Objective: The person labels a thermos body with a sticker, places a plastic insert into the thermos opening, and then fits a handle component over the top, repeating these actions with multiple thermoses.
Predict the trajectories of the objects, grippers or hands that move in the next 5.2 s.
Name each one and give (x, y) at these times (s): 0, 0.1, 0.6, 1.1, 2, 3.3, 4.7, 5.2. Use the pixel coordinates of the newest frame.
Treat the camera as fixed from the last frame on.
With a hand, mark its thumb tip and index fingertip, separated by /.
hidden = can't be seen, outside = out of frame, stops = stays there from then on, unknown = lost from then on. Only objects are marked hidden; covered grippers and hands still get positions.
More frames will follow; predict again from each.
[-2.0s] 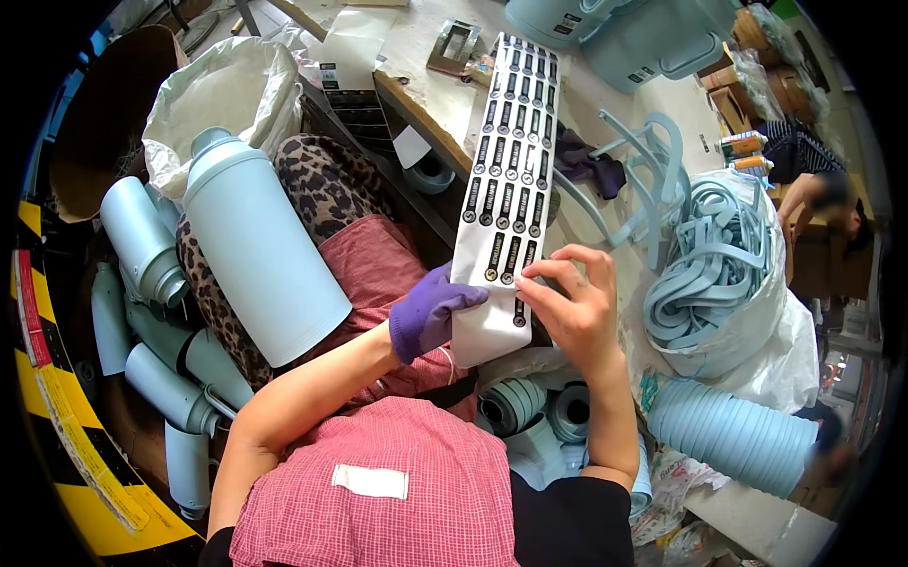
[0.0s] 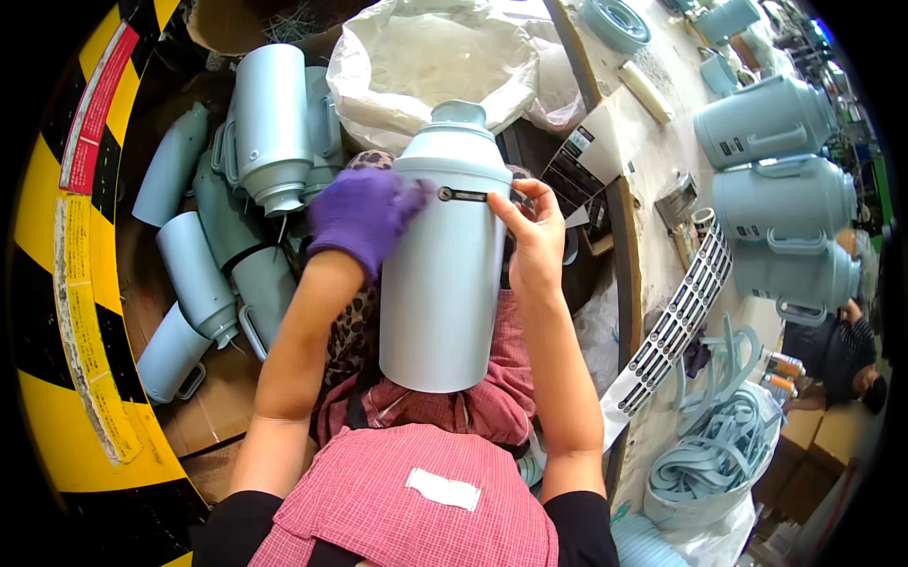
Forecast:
light blue thermos body: (444, 262) (444, 264) (388, 228) (401, 219) (441, 153) (423, 334) (414, 336) (618, 447)
narrow black sticker: (463, 194) (466, 193) (370, 139) (323, 145) hidden hidden hidden hidden
round light blue base cap: hidden hidden hidden hidden (611, 468) (606, 357) (512, 391) hidden
light blue U-shaped handle: hidden hidden hidden hidden hidden hidden (723, 370) (833, 346)
left hand: (404, 173)/(378, 176) (447, 168)/(409, 103) (426, 80)/(433, 71) (398, 41)/(414, 51) (395, 129)/(405, 120) (272, 281)/(288, 265) (235, 318)/(249, 222) (560, 451)/(642, 379)
right hand: (492, 196)/(506, 187) (500, 194)/(503, 182) (585, 493)/(585, 489) (493, 503)/(511, 489) (664, 486)/(650, 456) (556, 420)/(585, 396) (749, 353)/(743, 351) (732, 463)/(722, 439)

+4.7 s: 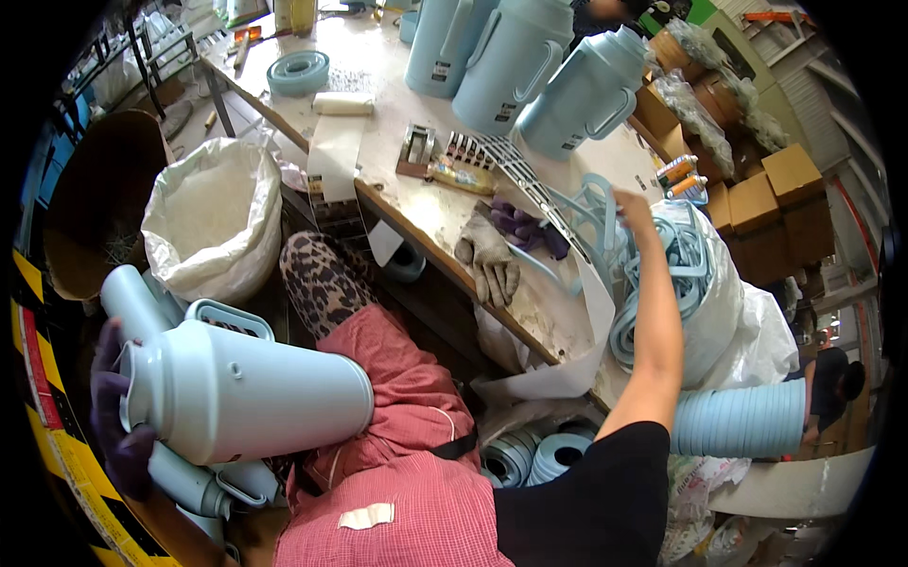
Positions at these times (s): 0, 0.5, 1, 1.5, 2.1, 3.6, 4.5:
light blue thermos body: (244, 394) (330, 367) (238, 411) (232, 439) (287, 454) (234, 297) (624, 79)
light blue U-shaped handle: (607, 227) (570, 91) (402, 176) (180, 183) (206, 347) (138, 548) hidden
left hand: (145, 431)/(133, 382) (359, 405)/(293, 308) (282, 472)/(121, 386) (276, 496)/(151, 456) (225, 440)/(191, 395) (196, 363)/(179, 342) (207, 408)/(206, 398)
right hand: (615, 192)/(610, 196) (589, 287)/(563, 278) (509, 239)/(493, 169) (310, 206)/(292, 179) (294, 320)/(267, 276) (271, 256)/(268, 259) (574, 122)/(592, 120)

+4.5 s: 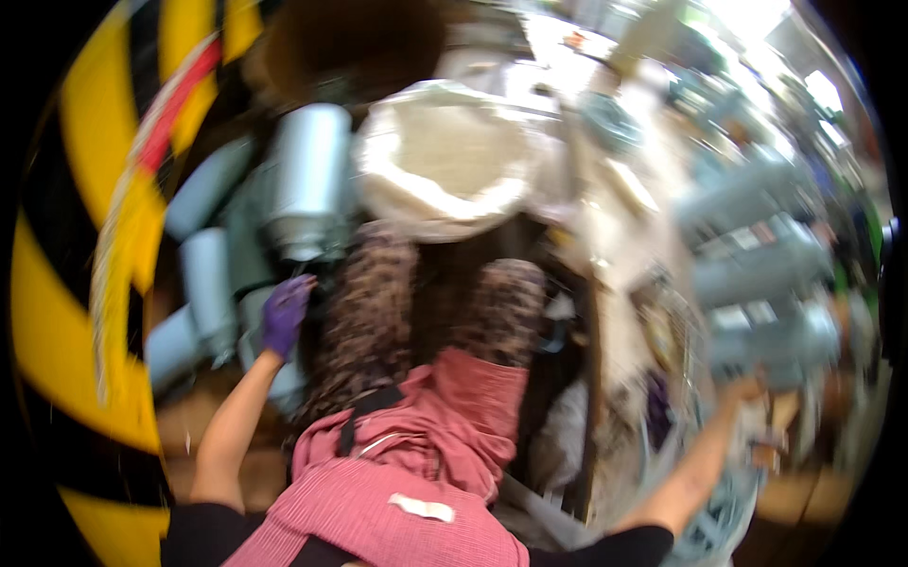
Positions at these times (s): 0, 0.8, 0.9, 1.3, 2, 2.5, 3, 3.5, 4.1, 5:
light blue thermos body: (209, 291) (204, 293) (205, 319) (275, 299) (366, 242) (374, 351) (351, 390) outside (374, 285) (440, 326)
light blue thermos body: (172, 347) (172, 347) (172, 347) (186, 348) (206, 391) stops
thin blue plastic scrap: hidden (219, 356) (221, 370) (438, 270) (605, 229) (462, 287) (428, 362) hidden hidden hidden
left hand: (301, 293)/(306, 283) (201, 346)/(199, 354) (200, 351)/(195, 360) (186, 285)/(181, 278) (283, 296)/(273, 257) (328, 284)/(374, 224) (422, 392)/(472, 258) (338, 18)/outside (355, 343)/(342, 295) (440, 350)/(419, 311)
right hand: (746, 349)/(757, 358) (458, 350)/(448, 336) (334, 371)/(307, 329) (385, 308)/(417, 252) (586, 256)/(564, 240) (449, 319)/(457, 279) (416, 373)/(444, 361) (490, 218)/(487, 203) (472, 178)/(477, 177) (470, 315)/(468, 300)

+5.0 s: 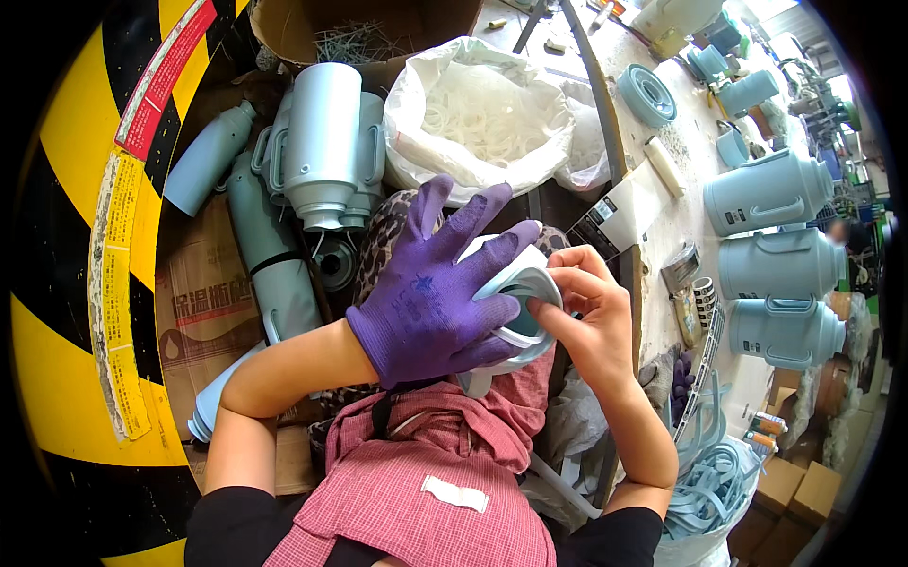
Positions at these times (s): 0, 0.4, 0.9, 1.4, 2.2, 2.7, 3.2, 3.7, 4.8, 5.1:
light blue thermos body: (504, 315) (502, 304) (500, 308) (501, 315) (466, 300) (466, 300) (466, 300) (466, 300) (471, 304) (395, 316)
roll of square black labels: (631, 198) (631, 198) (631, 198) (631, 198) (625, 212) (625, 211) (643, 218) (635, 200) stops
left hand: (518, 348)/(492, 305) (516, 347)/(501, 287) (508, 353)/(487, 307) (503, 360)/(490, 333) (576, 183)/(578, 162) (606, 211)/(603, 213) (642, 205)/(628, 235) (448, 165)/(464, 147) (437, 430)/(463, 426) (338, 178)/(378, 137)
right hand: (539, 305)/(537, 290) (528, 335)/(528, 303) (525, 329)/(530, 331) (526, 353)/(522, 341) (657, 169)/(665, 152) (650, 188)/(659, 183) (637, 190)/(648, 177) (643, 185)/(645, 186) (504, 377)/(521, 342) (503, 411)/(504, 348)

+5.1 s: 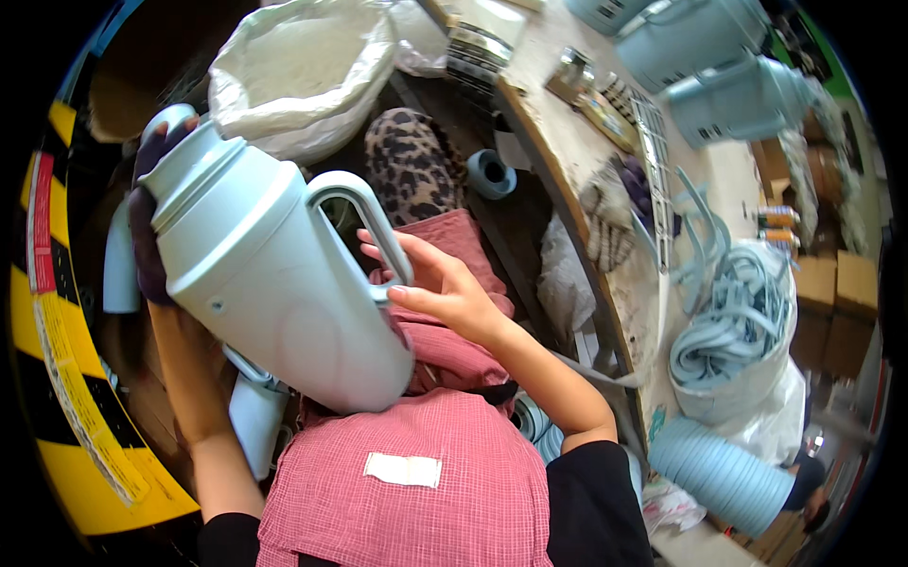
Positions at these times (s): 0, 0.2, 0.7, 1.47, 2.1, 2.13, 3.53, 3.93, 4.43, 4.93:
long sheet of narrow black stickers: (654, 177) (654, 177) (620, 230) (601, 222) (603, 215) (603, 216) (597, 179) stops
light blue thermos body: (277, 276) (298, 256) (345, 216) (345, 216) (345, 216) (345, 216) (345, 216) (343, 215) (347, 218) (335, 229)
narrow black sticker: hidden hidden (626, 302) hidden hidden hidden (346, 186) (343, 158) (339, 162) (296, 157)
left hand: (144, 199)/(163, 147) (220, 105)/(231, 111) (618, 301)/(607, 294) (556, 322)/(573, 286) (550, 305)/(572, 269) (551, 308)/(571, 272) (296, 181)/(328, 197) (327, 150)/(310, 170) (297, 163)/(274, 179) (286, 83)/(287, 64)
right hand: (407, 312)/(379, 246) (685, 273)/(693, 264) (583, 350)/(629, 315) (589, 307)/(596, 300) (583, 302)/(593, 286) (583, 302)/(592, 288) (370, 184)/(375, 180) (360, 155)/(367, 153) (374, 156)/(384, 144) (594, 349)/(590, 346)

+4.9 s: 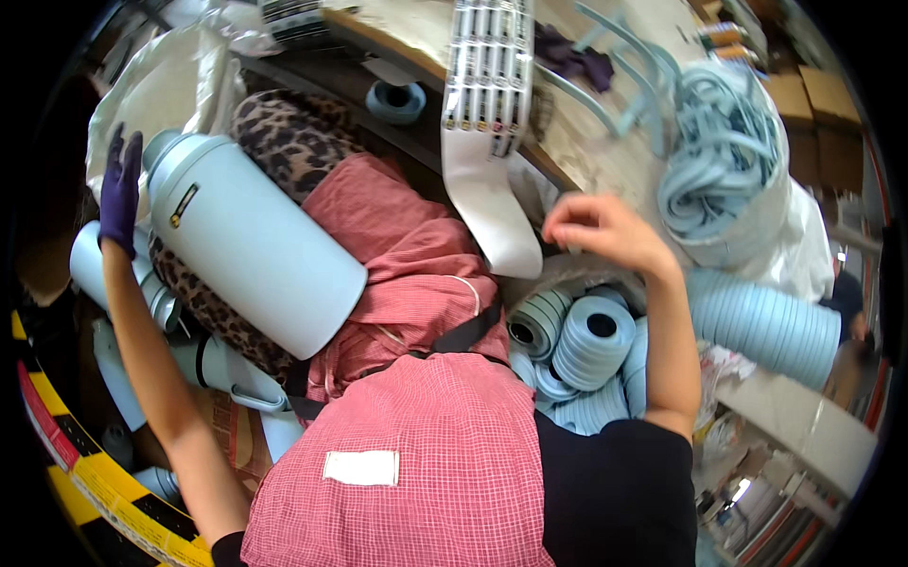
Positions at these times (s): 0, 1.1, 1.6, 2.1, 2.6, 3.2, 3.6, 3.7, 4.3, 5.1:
light blue thermos body: (253, 241) (154, 221) (166, 265) (223, 268) (239, 289) (204, 265) (185, 340) (198, 317) (166, 336) (213, 381)
narrow black sticker: (184, 204) (131, 347) (163, 380) (209, 384) (204, 411) hidden hidden hidden hidden hidden
round light blue base cap: hidden (378, 270) (362, 259) (318, 233) (238, 213) (346, 74) (331, 333) (343, 306) (277, 234) hidden
light blue U-shaped handle: hidden hidden hidden hidden hidden (675, 70) (675, 70) (647, 62) outside hidden
left hand: (136, 156)/(132, 139) (163, 315)/(135, 310) (170, 367)/(151, 365) (187, 399)/(178, 377) (197, 377)/(188, 349) (173, 467)/(131, 442) (126, 458)/(67, 400) (111, 404)/(82, 365) (104, 486)/(60, 404) (281, 461)/(169, 485)
right hand: (558, 235)/(553, 233) (420, 195)/(394, 225) (421, 297)/(374, 296) (365, 238)/(340, 201) (330, 315)/(285, 225) (395, 96)/(353, 110) (610, 8)/outside (644, 31)/(651, 23) (731, 56)/(751, 46) (190, 187)/(189, 78)

